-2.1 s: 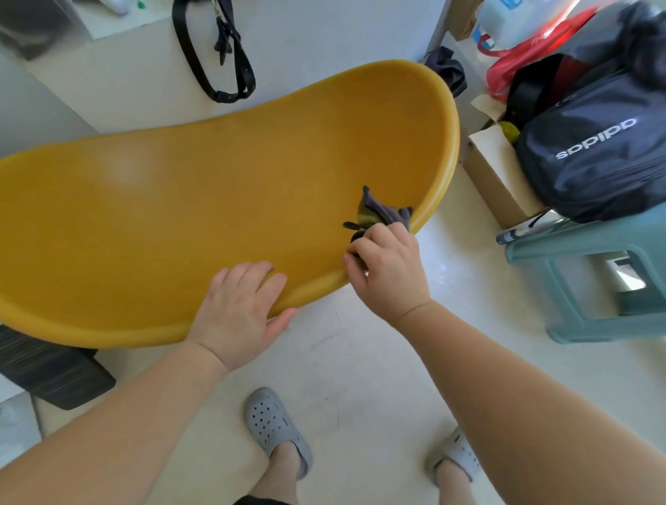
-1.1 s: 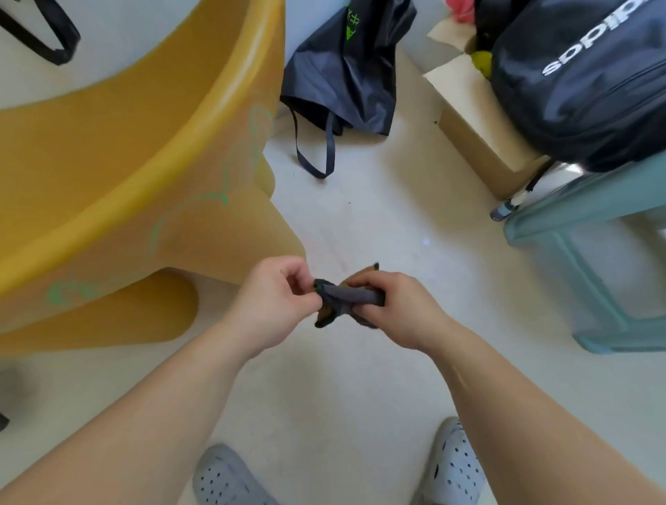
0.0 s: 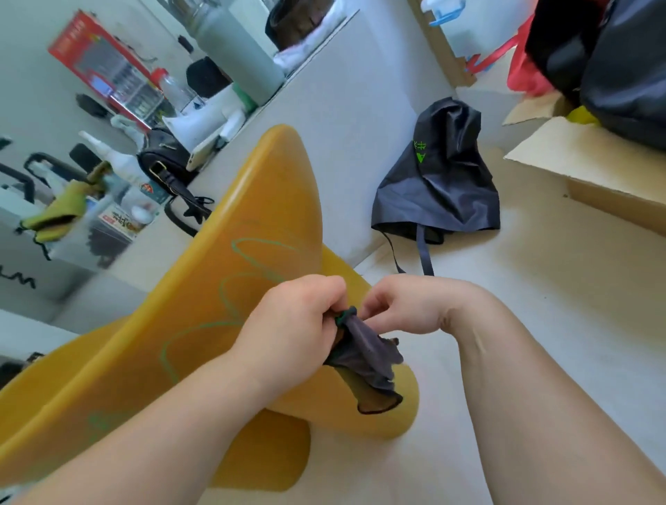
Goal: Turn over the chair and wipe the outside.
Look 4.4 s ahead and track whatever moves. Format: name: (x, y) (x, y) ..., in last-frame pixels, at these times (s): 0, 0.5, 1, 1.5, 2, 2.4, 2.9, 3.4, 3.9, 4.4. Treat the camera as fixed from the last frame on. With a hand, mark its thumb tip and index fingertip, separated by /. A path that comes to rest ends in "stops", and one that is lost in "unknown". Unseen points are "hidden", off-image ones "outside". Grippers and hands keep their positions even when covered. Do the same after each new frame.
yellow plastic chair: (224, 328) (224, 328) (224, 328) (237, 333) (229, 333) (234, 337) (230, 339) (233, 340) stops
dark gray cleaning cloth: (366, 357) (394, 320) (416, 245) (368, 254) (344, 213) (368, 224) (346, 210) (330, 212) (340, 205) (329, 222)
left hand: (320, 316)/(332, 316) (332, 312)/(344, 312) (264, 169)/(260, 146) (254, 151)/(266, 129) (257, 155)/(265, 136) (257, 154)/(264, 133) stops
right hand: (353, 330)/(362, 336) (375, 269)/(379, 265) (358, 226)/(357, 220) (325, 207)/(330, 200) (313, 166)/(355, 165) (288, 203)/(343, 173) (323, 193)/(316, 174) (307, 188)/(328, 171) (319, 183)/(322, 172) (310, 170)/(322, 170)

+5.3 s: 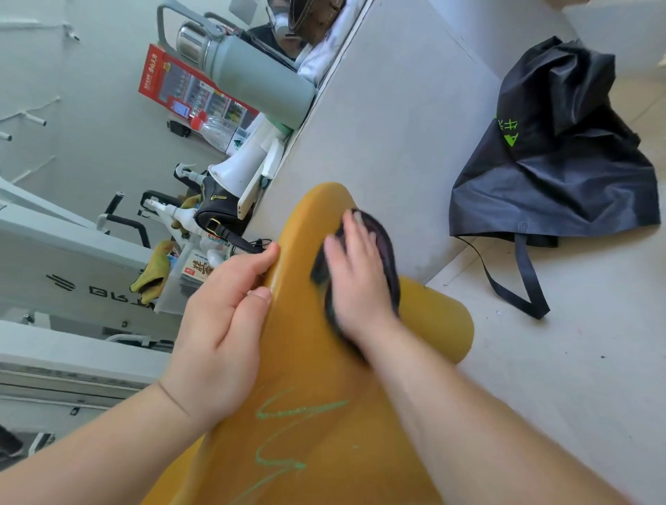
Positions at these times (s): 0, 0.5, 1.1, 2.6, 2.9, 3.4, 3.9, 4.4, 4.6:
yellow plastic chair: (317, 385) (312, 388) (295, 387) outside outside outside outside outside outside
dark gray cleaning cloth: (359, 279) (349, 270) (352, 273) (364, 399) (388, 492) (350, 464) (352, 410) (338, 390) outside
left hand: (261, 286)/(280, 246) (261, 287)/(281, 244) (265, 286)/(282, 244) (249, 298)/(268, 291) (181, 434)/(187, 365) (167, 488)/(193, 450) (179, 469)/(197, 451) (172, 474)/(198, 450) (174, 471)/(197, 444)
right hand: (328, 232)/(346, 207) (304, 215)/(315, 181) (309, 229)/(320, 188) (341, 365)/(370, 328) (340, 477)/(377, 415) (289, 425)/(330, 377) (317, 370)/(358, 329) (299, 358)/(338, 311) (173, 496)/(221, 424)

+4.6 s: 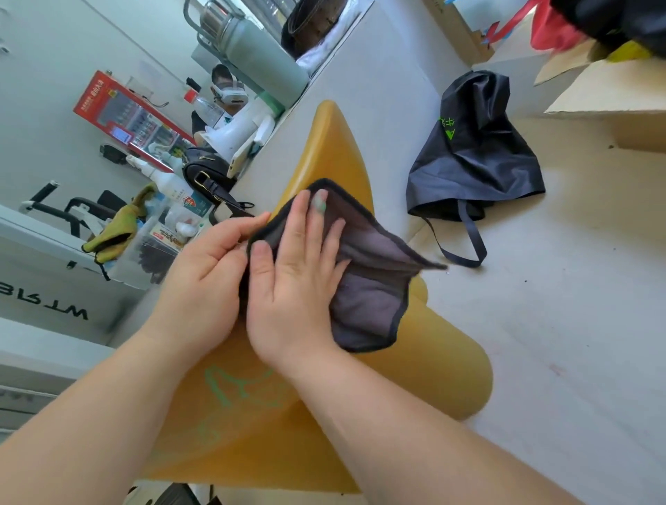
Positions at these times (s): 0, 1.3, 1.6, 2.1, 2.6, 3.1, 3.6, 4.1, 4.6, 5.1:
yellow plastic chair: (307, 338) (299, 340) (304, 340) (303, 335) (291, 358) (282, 361) (319, 353) (330, 339) (320, 355) (335, 364)
dark gray cleaning cloth: (338, 269) (432, 329) (365, 325) (396, 341) (408, 329) (446, 366) (450, 319) (422, 302) (425, 300) (398, 305)
left hand: (246, 244)/(273, 216) (247, 239)/(268, 209) (247, 239)/(268, 210) (248, 237)/(268, 211) (208, 314)/(228, 283) (226, 297)/(238, 272) (283, 206)/(270, 249) (256, 238)/(276, 223) (273, 237)/(278, 236) (310, 170)/(305, 180)
right hand: (257, 244)/(301, 190) (390, 294)/(400, 275) (301, 312)/(329, 266) (358, 305)/(380, 282) (387, 282)/(394, 267) (431, 323)/(439, 308) (416, 291)/(428, 263) (382, 281)/(398, 247) (386, 262)/(396, 242) (388, 288)/(371, 253)

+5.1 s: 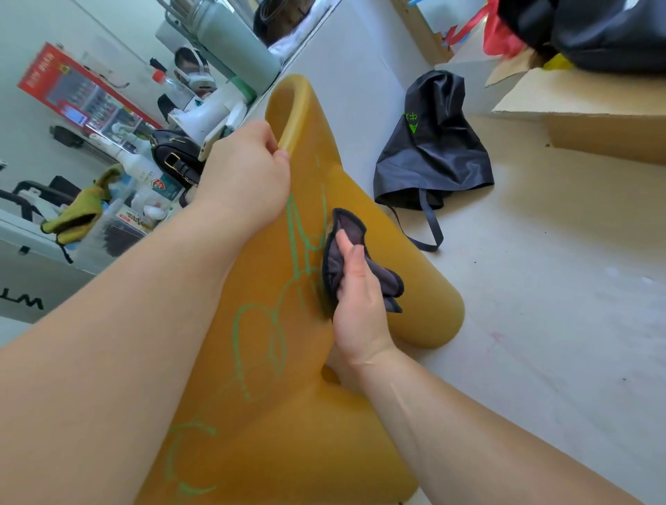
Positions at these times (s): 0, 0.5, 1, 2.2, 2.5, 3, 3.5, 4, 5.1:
yellow plastic chair: (302, 318) (298, 303) (289, 282) (286, 310) (288, 303) (295, 315) (297, 319) (277, 322) (294, 306)
dark gray cleaning cloth: (356, 266) (346, 241) (350, 167) (347, 223) (304, 323) (323, 271) (320, 168) (336, 338) (353, 329)
left hand: (281, 146)/(276, 155) (256, 171)/(274, 158) (259, 169)/(279, 160) (244, 163)/(273, 157) (236, 156)/(276, 164) (234, 151)/(275, 160) (238, 166)/(270, 177) (251, 174)/(272, 170) (271, 230)/(268, 169)
right hand: (346, 246)/(335, 224) (310, 280)/(297, 234) (288, 152)/(293, 110) (296, 172)/(315, 145) (215, 363)/(267, 277) (221, 281)/(277, 215) (258, 122)/(268, 104) (286, 308)/(324, 282) (329, 276)/(345, 276)

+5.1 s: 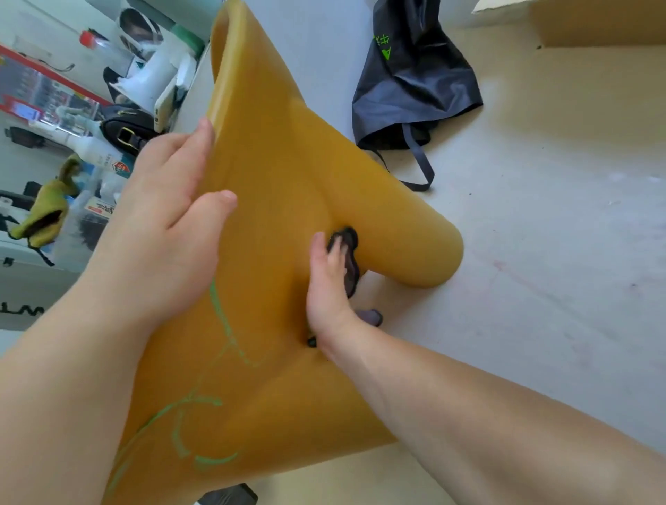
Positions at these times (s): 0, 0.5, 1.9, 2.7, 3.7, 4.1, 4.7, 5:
yellow plastic chair: (271, 266) (274, 269) (239, 305) (269, 282) (263, 313) (252, 329) (250, 395) (283, 345)
dark gray cleaning cloth: (347, 281) (346, 286) (278, 366) (303, 260) (332, 346) (343, 327) (354, 431) (413, 373)
left hand: (223, 182)/(206, 108) (205, 175)/(205, 112) (156, 283)/(160, 222) (201, 179)/(207, 125) (196, 186)/(212, 127) (150, 292)/(155, 217) (162, 416)/(129, 319) (192, 348)/(146, 266)
right hand: (309, 228)/(332, 228) (299, 234)/(333, 230) (189, 412)/(246, 310) (206, 273)/(248, 176) (264, 400)/(287, 298) (270, 348)/(307, 263) (254, 464)/(296, 344) (345, 367)/(352, 305)

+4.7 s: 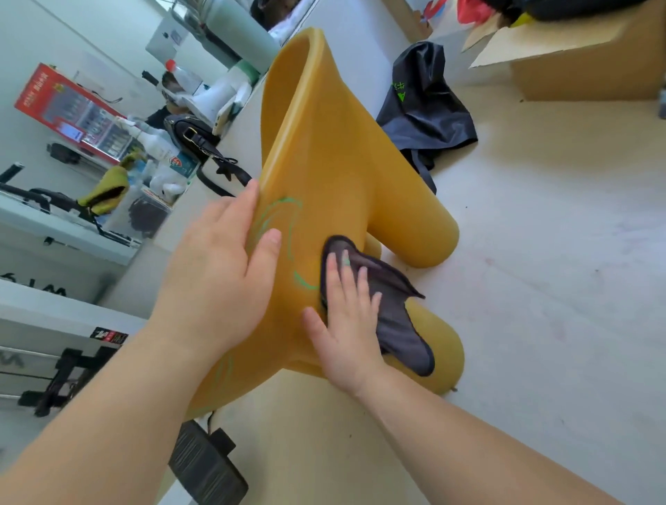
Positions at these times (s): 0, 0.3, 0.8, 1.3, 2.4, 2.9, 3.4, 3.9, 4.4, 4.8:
yellow plastic chair: (317, 234) (337, 217) (337, 207) (322, 233) (281, 285) (308, 281) (305, 279) (321, 268) (316, 256) (308, 251)
dark gray cleaning cloth: (375, 302) (416, 296) (404, 285) (365, 316) (346, 328) (369, 336) (404, 306) (382, 221) (387, 224) (357, 204)
left hand: (272, 223)/(253, 175) (289, 196)/(263, 152) (274, 219)/(264, 162) (266, 205)/(263, 157) (203, 303)/(214, 262) (248, 247)/(256, 215) (254, 242)/(264, 209) (256, 223)/(279, 210) (257, 224)/(281, 200) (254, 224)/(279, 194)
right hand: (306, 302)/(333, 250) (367, 274)/(369, 254) (345, 312)/(353, 264) (284, 337)/(320, 277) (263, 350)/(311, 278) (295, 357)/(332, 294) (359, 250)/(373, 230) (367, 235)/(355, 210) (345, 189)/(357, 151) (311, 163)/(319, 116)

